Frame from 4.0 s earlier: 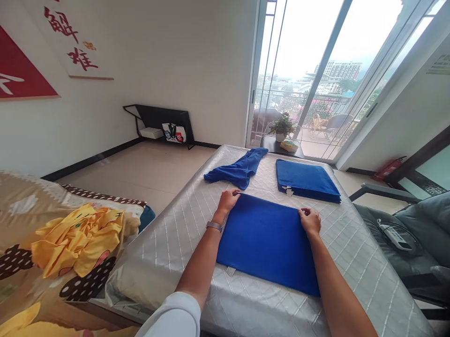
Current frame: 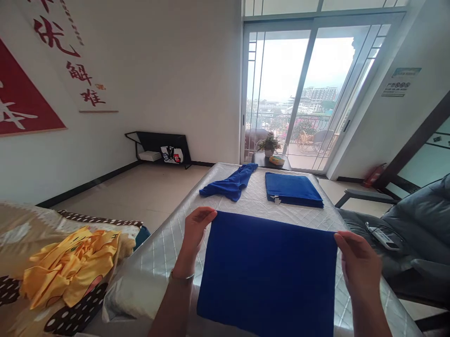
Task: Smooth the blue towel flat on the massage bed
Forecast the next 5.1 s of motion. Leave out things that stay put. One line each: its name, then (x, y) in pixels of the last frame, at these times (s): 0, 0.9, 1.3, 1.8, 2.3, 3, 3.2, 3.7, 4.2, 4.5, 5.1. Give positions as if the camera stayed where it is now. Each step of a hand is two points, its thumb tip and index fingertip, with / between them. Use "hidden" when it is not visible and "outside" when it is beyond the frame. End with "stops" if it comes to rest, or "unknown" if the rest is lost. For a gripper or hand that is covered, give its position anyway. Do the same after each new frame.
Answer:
blue towel: (269, 275) (264, 242) stops
left hand: (217, 214)/(212, 211) (233, 206)/(234, 206) (233, 206)/(235, 205) (234, 205)/(237, 205) (289, 222)/(286, 215) (247, 213)/(241, 206) (247, 213)/(240, 206) (247, 213)/(241, 206) (240, 212)/(232, 205) (257, 217)/(251, 209) (288, 221)/(283, 215)
right hand: (334, 236)/(338, 233) (291, 213)/(290, 213) (292, 214)/(290, 214) (284, 221)/(285, 214) (286, 223)/(285, 215) (285, 221)/(286, 214) (285, 221)/(287, 214) (282, 225)/(286, 218) stops

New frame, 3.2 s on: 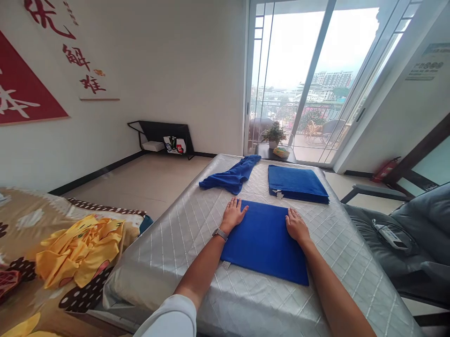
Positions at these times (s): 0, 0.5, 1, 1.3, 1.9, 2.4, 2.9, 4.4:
left hand: (247, 207)/(241, 199) (248, 207)/(241, 199) (241, 206)/(233, 198) (257, 212)/(251, 203) (289, 217)/(285, 210) (248, 209)/(241, 200) (247, 208)/(238, 200) (254, 223)/(246, 212)
right hand: (287, 216)/(289, 209) (284, 220)/(288, 213) (284, 218)/(289, 211) (284, 219)/(289, 211) (287, 220)/(288, 212) (285, 219)/(289, 211) (285, 218)/(289, 211) (284, 228)/(288, 218)

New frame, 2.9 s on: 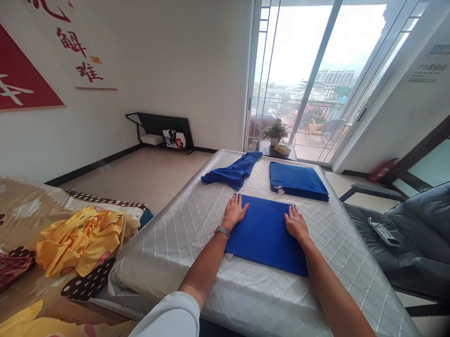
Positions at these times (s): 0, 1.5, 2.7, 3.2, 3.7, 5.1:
left hand: (248, 203)/(240, 195) (256, 218)/(248, 207) (297, 245)/(292, 227) (254, 236)/(248, 220) (241, 238)/(236, 221) (244, 251)/(233, 226)
right hand: (286, 214)/(290, 207) (285, 223)/(289, 214) (288, 239)/(288, 226) (286, 237)/(289, 225) (286, 248)/(290, 234) (287, 256)/(291, 241)

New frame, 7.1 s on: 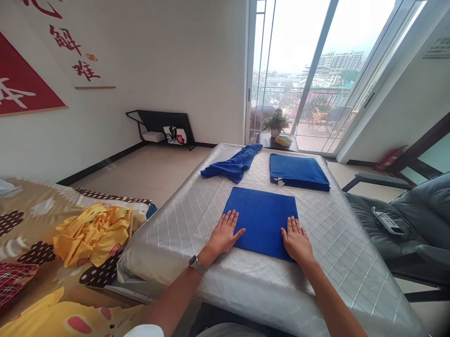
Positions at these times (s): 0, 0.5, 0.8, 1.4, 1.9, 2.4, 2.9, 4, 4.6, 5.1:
left hand: (244, 231)/(238, 214) (244, 231)/(238, 214) (261, 224)/(254, 210) (272, 216)/(266, 202) (244, 206)/(235, 196) (244, 206)/(236, 196) (266, 222)/(267, 209) (248, 196)/(240, 188) (249, 196)/(241, 188) (272, 201)/(265, 191)
right hand: (283, 231)/(289, 219) (284, 213)/(289, 205) unknown

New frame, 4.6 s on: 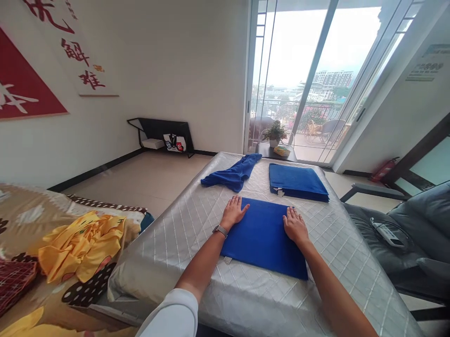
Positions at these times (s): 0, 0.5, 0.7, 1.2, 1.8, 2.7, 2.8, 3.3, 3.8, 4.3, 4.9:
left hand: (249, 205)/(241, 196) (273, 210)/(265, 201) (290, 222)/(286, 212) (249, 212)/(242, 202) (247, 211)/(239, 201) (286, 236)/(281, 221) (279, 234)/(274, 219) (243, 225)/(235, 212) (243, 225)/(236, 212) (288, 260)/(284, 236) (238, 250)/(229, 230)
right hand: (285, 216)/(288, 208) (284, 219)/(288, 211) (285, 221)/(287, 212) (285, 219)/(288, 211) (285, 227)/(288, 218) (285, 229)/(288, 219) (285, 229)/(289, 219) (285, 228)/(289, 219) (286, 250)/(290, 236) stops

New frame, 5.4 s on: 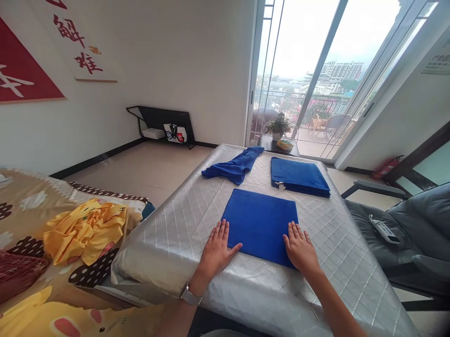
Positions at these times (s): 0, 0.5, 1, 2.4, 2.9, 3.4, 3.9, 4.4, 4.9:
left hand: (240, 244)/(228, 222) (240, 243)/(229, 221) (291, 231)/(286, 217) (239, 210)/(231, 200) (277, 220)/(271, 208) (281, 208)/(275, 198) (245, 197)/(237, 189) stops
right hand: (285, 236)/(289, 224) (284, 225)/(288, 215) (285, 226)/(288, 215) (286, 209)/(290, 202) stops

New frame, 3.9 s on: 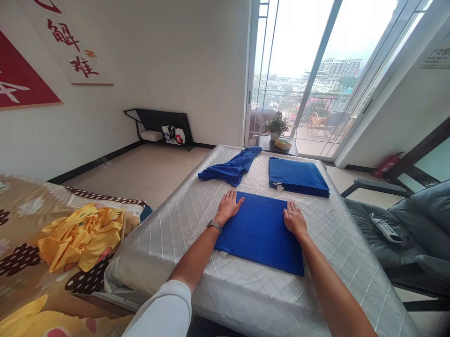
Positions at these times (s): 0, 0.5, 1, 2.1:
left hand: (243, 199)/(235, 191) (243, 199)/(236, 190) (244, 199)/(235, 191) (299, 212)/(297, 208)

